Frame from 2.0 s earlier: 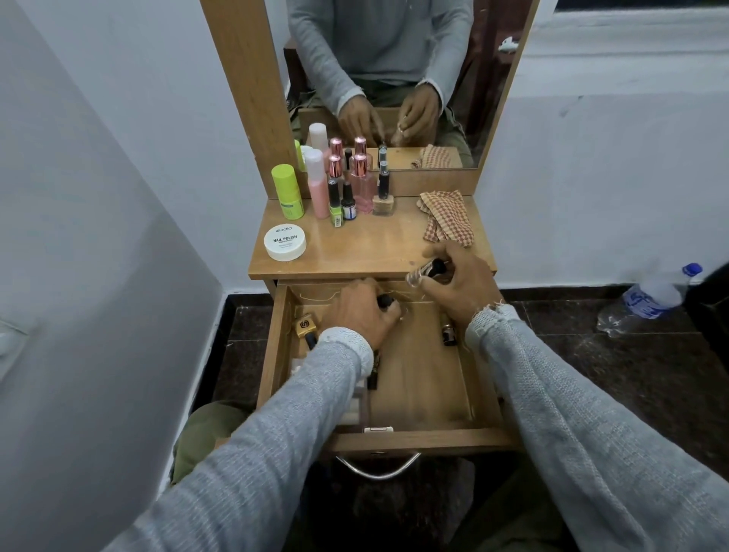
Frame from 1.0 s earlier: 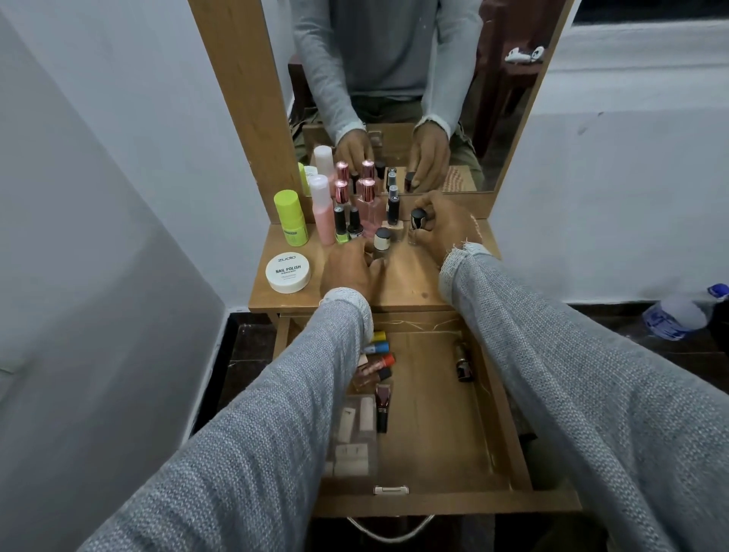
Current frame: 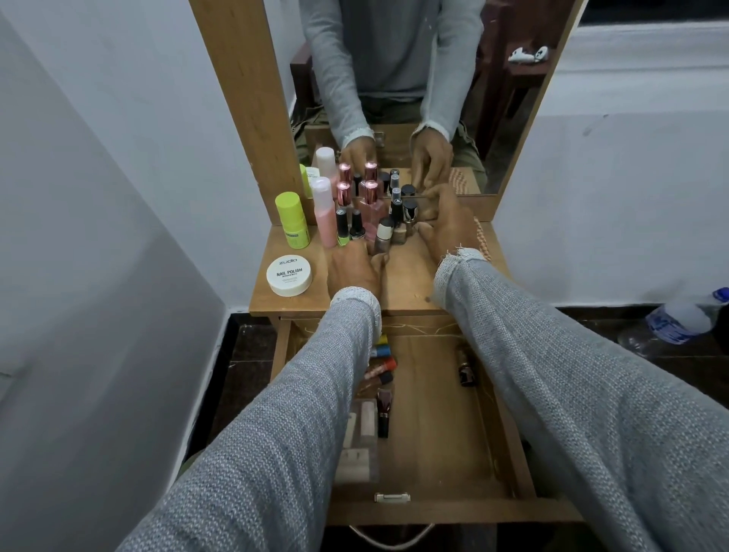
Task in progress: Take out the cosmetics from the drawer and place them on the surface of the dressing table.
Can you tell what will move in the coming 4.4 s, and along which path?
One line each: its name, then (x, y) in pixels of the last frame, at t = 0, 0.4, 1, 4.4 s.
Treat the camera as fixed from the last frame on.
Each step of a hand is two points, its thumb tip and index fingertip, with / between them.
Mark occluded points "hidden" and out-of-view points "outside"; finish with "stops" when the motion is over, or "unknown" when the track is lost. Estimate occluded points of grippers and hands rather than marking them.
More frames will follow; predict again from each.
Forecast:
dark red nail polish with black cap: (384, 411) (384, 411) (384, 411) (402, 415)
right hand: (425, 221)/(427, 199) (445, 277)/(447, 278) (442, 375)/(435, 352) (420, 251)/(429, 217)

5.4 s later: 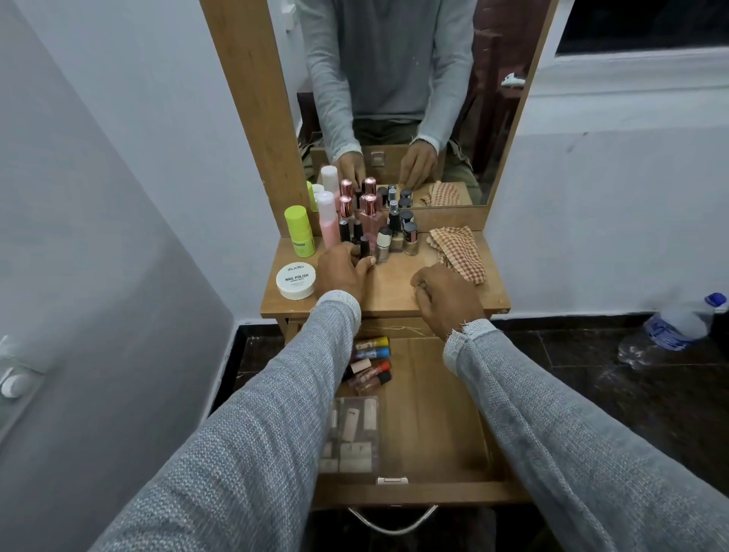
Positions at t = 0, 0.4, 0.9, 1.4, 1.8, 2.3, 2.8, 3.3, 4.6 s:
square yellow nail polish with black cap: (322, 379) (322, 379) (322, 379) (322, 379) (322, 379) (325, 376) (329, 374) (333, 372) (360, 267)
dark nail polish with white cap: (357, 368) (357, 368) (357, 368) (357, 368) (357, 368) (357, 368) (358, 360) (387, 344) (405, 267)
left hand: (372, 257)/(360, 256) (368, 259)/(358, 255) (363, 268)/(358, 263) (322, 348)/(328, 339) (310, 363)/(319, 361) (320, 370)/(332, 352) (325, 370)/(337, 345) (319, 365)/(327, 350) (364, 283)/(352, 256)
right hand: (420, 286)/(415, 285) (420, 288)/(415, 286) (419, 291)/(414, 287) (420, 299)/(412, 294) (368, 347)/(363, 335) (357, 373)/(351, 361) (374, 359)/(368, 347) (387, 344)/(385, 339) (405, 262)/(406, 252)

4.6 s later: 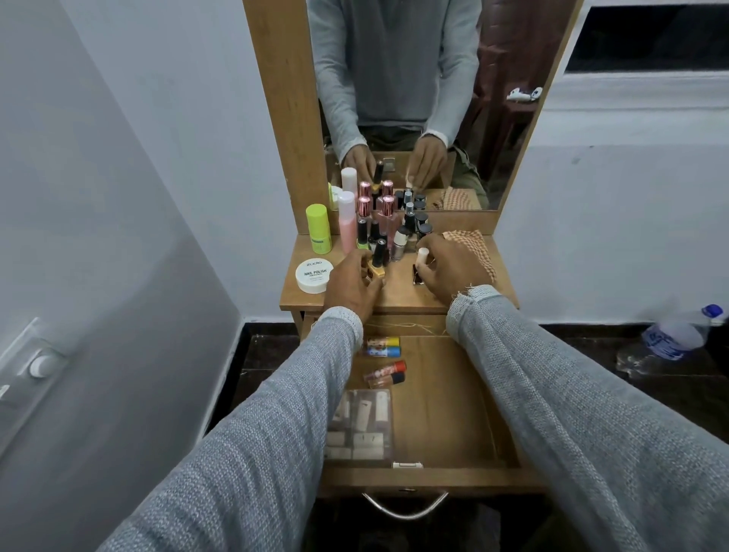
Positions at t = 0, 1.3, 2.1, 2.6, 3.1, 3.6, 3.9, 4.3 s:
dark nail polish with white cap: (419, 266) (415, 247) stops
left hand: (381, 279)/(370, 254) (372, 271)/(368, 267) (374, 263)/(363, 259) (360, 268)/(357, 256) (363, 269)/(355, 256) (365, 283)/(356, 257) (354, 331)/(358, 315) (326, 381)/(344, 366)
right hand: (420, 261)/(422, 252) (420, 263)/(422, 256) (421, 257)/(425, 255) (422, 257)/(422, 259) (419, 258)/(422, 263) (423, 271)/(429, 260) (417, 325)/(416, 321) (382, 399)/(387, 409)

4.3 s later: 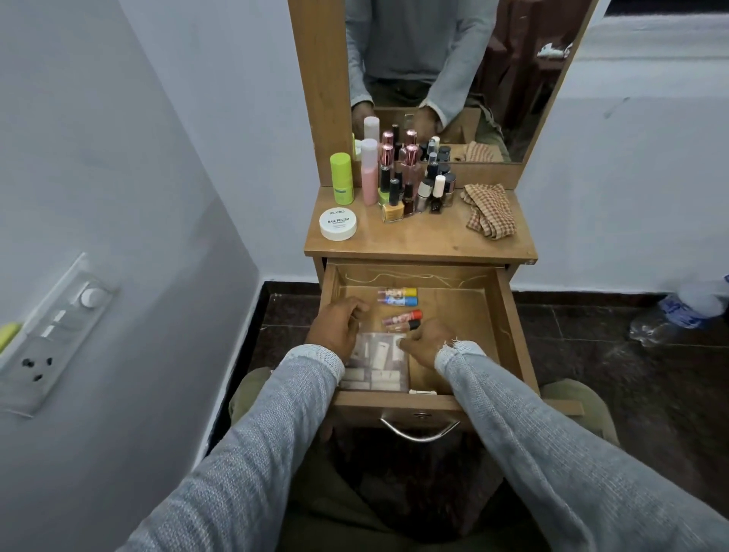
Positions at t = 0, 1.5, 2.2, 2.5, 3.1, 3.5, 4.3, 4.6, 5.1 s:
clear plastic box of false nails: (374, 363) (391, 278) (355, 237) (350, 235) (339, 223) stops
round white nail polish remover jar: (337, 223) (339, 220) (329, 211) (337, 226) (332, 208) stops
left hand: (348, 322)/(365, 309) (351, 236)/(326, 201) (343, 222)/(307, 184) (350, 243)/(320, 201) (337, 249)/(307, 201) (333, 244)/(308, 198) (332, 243)/(308, 197) (329, 245)/(301, 199) (349, 272)/(335, 244)
right hand: (399, 341)/(404, 349) (419, 270)/(423, 255) (362, 243)/(388, 246) (353, 264)/(375, 248) (355, 245)/(370, 243) (356, 243)/(367, 242) (358, 243)/(368, 239) (369, 244)/(377, 239) (425, 287)/(424, 287)

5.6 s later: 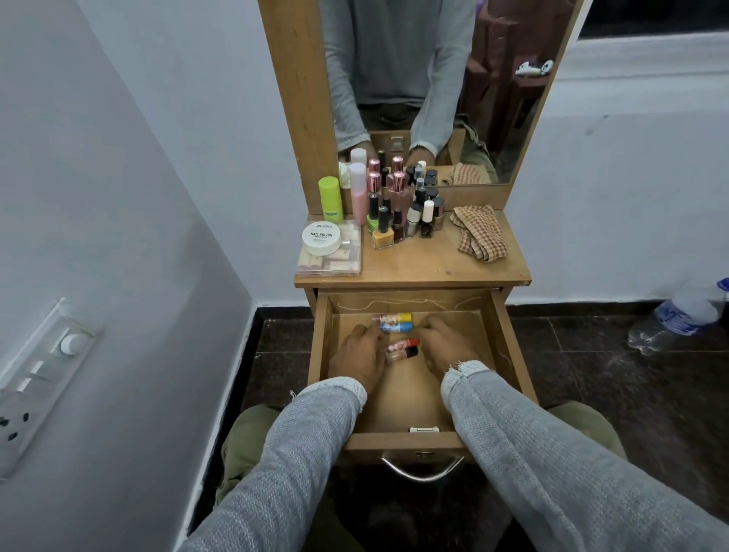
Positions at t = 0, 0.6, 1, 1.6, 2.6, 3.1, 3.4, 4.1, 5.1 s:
lip balm tube with red cap: (402, 345) (402, 345) (402, 345) (390, 349) (385, 262) (379, 257) stops
lip balm tube with blue cap: (396, 328) (396, 328) (394, 333) (406, 334) (412, 265) (391, 259) stops
nude lip gloss tube with black cap: (402, 354) (402, 354) (402, 354) (402, 354) (402, 354) (402, 354) (402, 354) (402, 354) (420, 349)
left hand: (384, 348)/(382, 328) (381, 352)/(383, 330) (374, 348)/(379, 328) (367, 350)/(371, 344) (387, 277)/(384, 266) (382, 276)/(376, 267) (380, 276)/(376, 262) (380, 287)/(374, 266) (376, 329)/(384, 315)
right hand: (413, 348)/(411, 343) (425, 349)/(409, 329) (423, 352)/(408, 327) (427, 342)/(418, 326) (414, 273)/(421, 269) (388, 273)/(393, 269) (394, 275)/(394, 261) (406, 280)/(407, 264) (428, 353)/(426, 351)

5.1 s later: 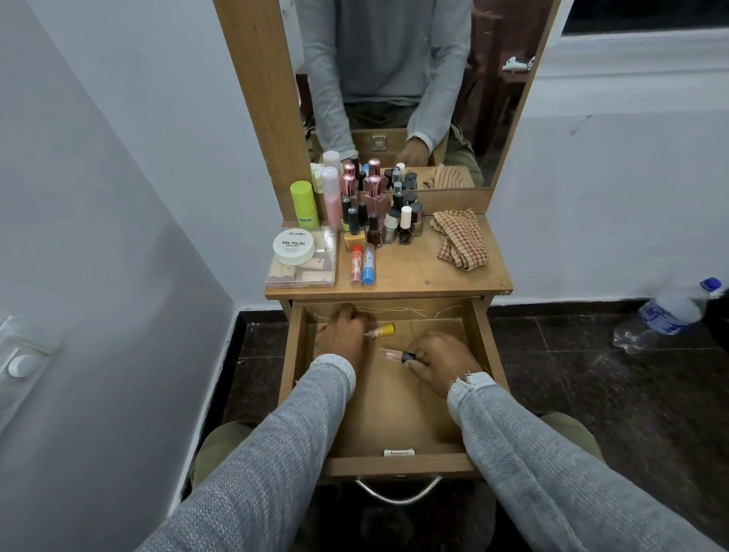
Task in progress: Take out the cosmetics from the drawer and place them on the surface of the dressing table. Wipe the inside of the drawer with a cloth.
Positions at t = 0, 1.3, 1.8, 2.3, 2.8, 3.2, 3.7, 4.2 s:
lip balm tube with yellow cap: (379, 331) (395, 247) (383, 255) (381, 248) (381, 248) (381, 256) stops
nude lip gloss tube with black cap: (400, 356) (410, 260) (399, 265) (394, 262) stops
checkered cloth: (460, 238) (460, 238) (460, 238) (460, 238) (460, 238) (449, 221) (450, 220) (424, 305)
left hand: (355, 335)/(363, 320) (396, 252)/(380, 250) (387, 254)/(383, 243) (383, 264)/(381, 250) (389, 270)/(387, 258) (418, 280)/(417, 273) (412, 330)/(413, 325) (302, 324)/(310, 314)
right hand: (407, 361)/(406, 358) (412, 267)/(423, 276) (399, 277)/(404, 269) (403, 277)/(395, 263) (409, 268)/(407, 259) (439, 249)/(447, 225) (455, 240)/(442, 221) (423, 320)/(418, 292)

